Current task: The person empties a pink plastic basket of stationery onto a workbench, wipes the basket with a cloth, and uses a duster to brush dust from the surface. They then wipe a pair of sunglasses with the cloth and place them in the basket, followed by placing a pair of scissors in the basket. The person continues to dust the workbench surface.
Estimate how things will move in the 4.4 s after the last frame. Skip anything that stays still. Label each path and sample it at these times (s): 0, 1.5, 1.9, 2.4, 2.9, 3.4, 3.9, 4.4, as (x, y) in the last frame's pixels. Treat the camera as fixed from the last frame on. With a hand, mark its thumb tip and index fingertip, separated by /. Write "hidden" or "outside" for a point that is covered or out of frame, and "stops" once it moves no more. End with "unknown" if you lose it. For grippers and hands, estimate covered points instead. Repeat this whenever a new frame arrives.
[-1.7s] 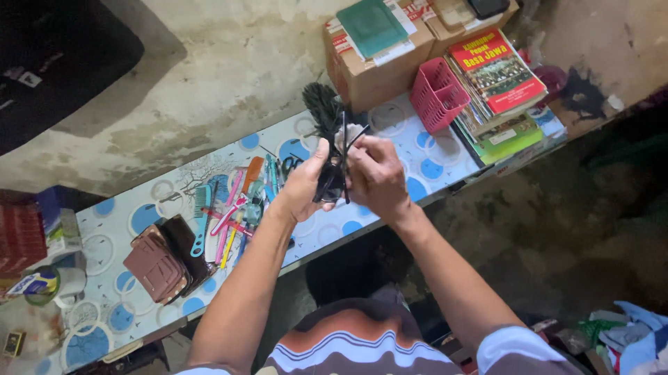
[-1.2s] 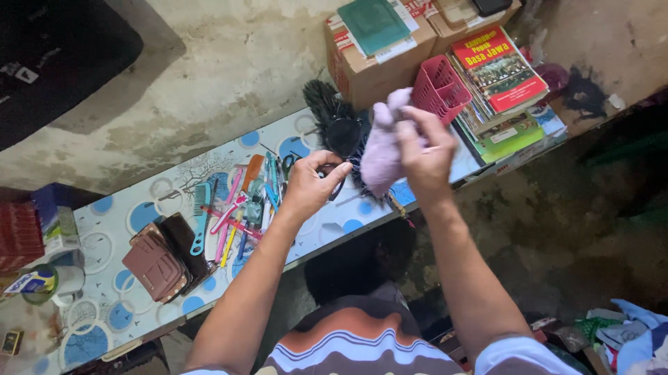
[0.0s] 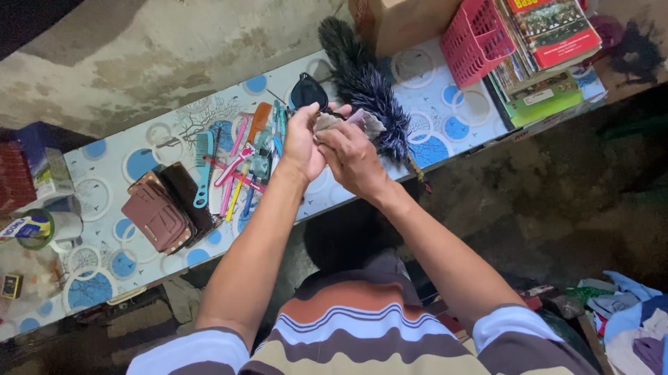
black sunglasses: (313, 107) (302, 174) (292, 248) (292, 220) (296, 207) (295, 215) (307, 204) (383, 188)
light purple cloth: (352, 124) (313, 273) (317, 289) hidden hidden hidden (340, 240) (519, 285)
dark sunglasses lens: hidden hidden hidden hidden hidden hidden (359, 222) (393, 206)
left hand: (320, 109)/(335, 107) (311, 171)/(318, 190) (304, 255)/(298, 254) (284, 231)/(284, 227) (308, 212)/(305, 211) (309, 222)/(307, 222) (328, 219)/(332, 213) (411, 212)/(412, 216)
right hand: (323, 145)/(322, 132) (345, 253)/(344, 259) (333, 273)/(340, 269) (310, 241)/(310, 241) (302, 214)/(298, 213) (304, 218)/(294, 211) (364, 220)/(358, 219) (540, 284)/(532, 281)

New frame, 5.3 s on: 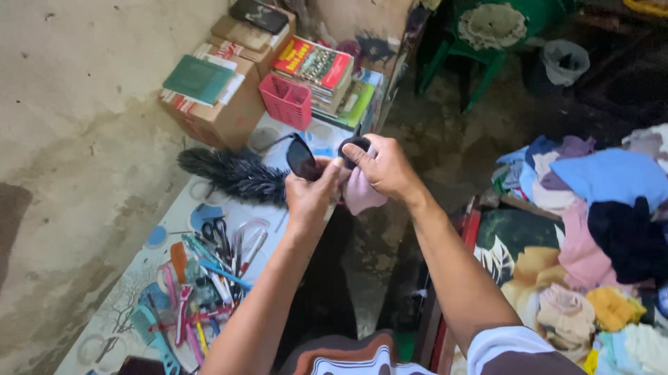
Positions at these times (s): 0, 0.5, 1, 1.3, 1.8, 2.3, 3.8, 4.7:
black sunglasses: (309, 165) (261, 135) (274, 100) (271, 94) (240, 120) (263, 114) (296, 66) (273, 87)
light purple cloth: (362, 187) (352, 101) (354, 53) (371, 73) (331, 131) (329, 144) (349, 88) (320, 110)
dark sunglasses lens: (354, 148) (291, 107) (338, 1) (342, 35) (304, 90) (305, 105) (320, 56) (289, 85)
left hand: (339, 161)/(338, 163) (276, 115)/(280, 121) (218, 106)/(272, 70) (220, 110)/(268, 69) (198, 131)/(233, 107) (227, 114)/(262, 96) (295, 59)/(303, 42) (262, 86)/(277, 71)
right hand: (345, 148)/(346, 148) (337, 65)/(338, 75) (341, 11)/(331, 10) (354, 34)/(348, 39) (317, 95)/(307, 97) (317, 111)/(325, 103) (334, 61)/(340, 49) (302, 78)/(302, 78)

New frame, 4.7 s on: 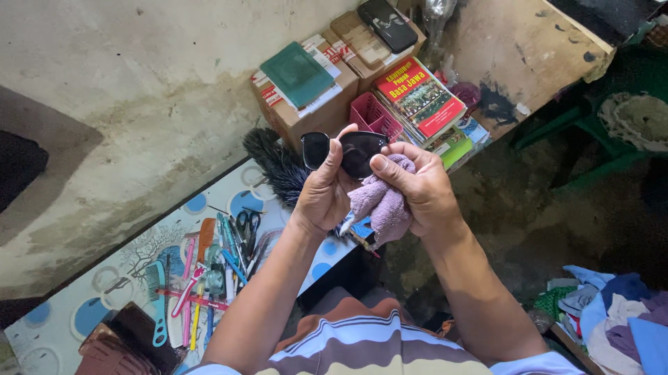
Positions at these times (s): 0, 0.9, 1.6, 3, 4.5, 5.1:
black sunglasses: (342, 150) (361, 149) (367, 150) (387, 161) (382, 156) (379, 148)
light purple cloth: (382, 202) (417, 193) (495, 195) (462, 210) (442, 211) (435, 194)
dark sunglasses lens: (361, 154) (393, 148) (482, 130) (433, 161) (411, 159) (406, 153)
left hand: (331, 143)/(355, 127) (369, 150)/(377, 124) (388, 168)/(387, 126) (416, 191)/(412, 132) (405, 172)/(408, 130) (409, 160)/(406, 126)
right hand: (378, 160)/(378, 155) (418, 152)/(419, 149) (507, 143)/(490, 147) (469, 163)/(467, 160) (443, 164)/(440, 149) (435, 150)/(437, 139)

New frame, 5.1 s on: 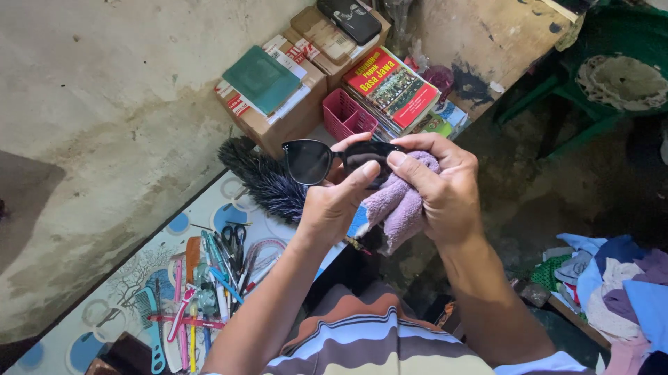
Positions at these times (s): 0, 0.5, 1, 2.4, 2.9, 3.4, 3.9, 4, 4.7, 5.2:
black sunglasses: (339, 160) (338, 153) (362, 125) (377, 117) (361, 108) (366, 106) (358, 116) (358, 114) (353, 99) (351, 101)
light purple cloth: (401, 203) (405, 209) (416, 210) (418, 215) (399, 201) (383, 200) (388, 204) (388, 207) (386, 204) (381, 208)
dark sunglasses lens: (367, 162) (371, 159) (374, 162) (376, 145) (364, 134) (367, 135) (358, 134) (359, 132) (364, 131) (358, 134)
left hand: (371, 171)/(367, 134) (375, 172)/(373, 134) (363, 160)/(368, 139) (356, 153)/(358, 152) (348, 152)/(352, 148) (354, 152)/(356, 150) (349, 145)/(348, 145) (349, 144)/(348, 144) (371, 150)/(353, 139) (367, 153)/(348, 134)
right hand: (396, 158)/(397, 146) (400, 154)/(397, 149) (395, 164)/(385, 154) (385, 179)/(371, 143) (378, 164)/(378, 145) (377, 160)/(382, 159) (394, 151)/(378, 150) (388, 156)/(376, 148) (389, 153)/(383, 152) (384, 158)/(378, 156)

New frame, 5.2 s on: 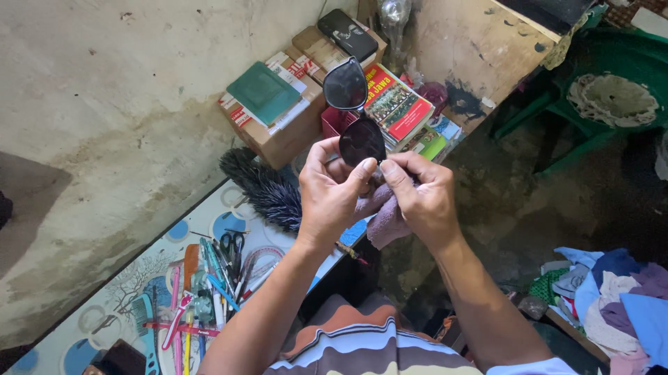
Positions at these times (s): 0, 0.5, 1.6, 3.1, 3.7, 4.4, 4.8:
black sunglasses: (355, 112) (359, 121) (368, 126) (331, 151) (350, 162) (353, 192) (346, 196)
light purple cloth: (385, 214) (384, 214) (399, 214) (392, 216) (387, 205) (389, 217) (378, 219)
dark sunglasses lens: (362, 143) (368, 149) (372, 145) (351, 148) (367, 157) (364, 182) (358, 186)
left hand: (371, 161)/(353, 143) (375, 167)/(363, 153) (352, 158)/(358, 158) (342, 156)/(347, 162) (351, 177)/(348, 185) (364, 171)/(369, 162) (360, 173)/(362, 166)
right hand: (387, 165)/(381, 164) (390, 163)/(383, 167) (406, 160)/(394, 162) (397, 161)/(393, 154) (386, 154)/(383, 153) (377, 171)/(377, 170) (369, 172)/(369, 173)

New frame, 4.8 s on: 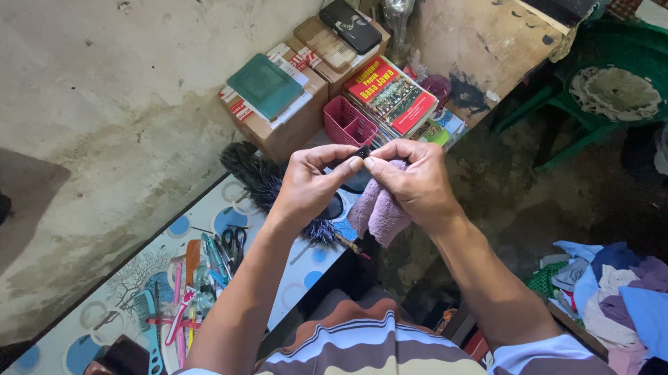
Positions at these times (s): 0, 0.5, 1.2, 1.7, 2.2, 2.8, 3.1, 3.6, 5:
black sunglasses: (345, 187) (331, 186) (351, 181) (354, 189) (353, 185) (351, 190) (353, 193) (348, 193) (304, 198)
light purple cloth: (378, 210) (388, 225) (383, 219) (385, 223) (381, 215) (384, 214) (382, 217) (380, 215) (300, 137)
dark sunglasses lens: (357, 177) (339, 162) (364, 161) (363, 175) (363, 168) (365, 162) (361, 169) (357, 173) hidden
left hand: (359, 165)/(361, 157) (331, 138)/(338, 144) (348, 149)/(355, 146) (365, 159)/(367, 154) (357, 154)/(363, 147) (351, 157)/(359, 157) (347, 148)/(357, 153) (345, 149)/(355, 154) (301, 171)/(315, 164)
right hand: (368, 163)/(368, 164) (372, 178)/(363, 167) (379, 171)/(378, 168) (388, 171)/(381, 172) (383, 164)/(379, 165) (389, 156)/(383, 159) (384, 162)/(380, 165) (375, 167)/(372, 169) (309, 163)/(307, 155)

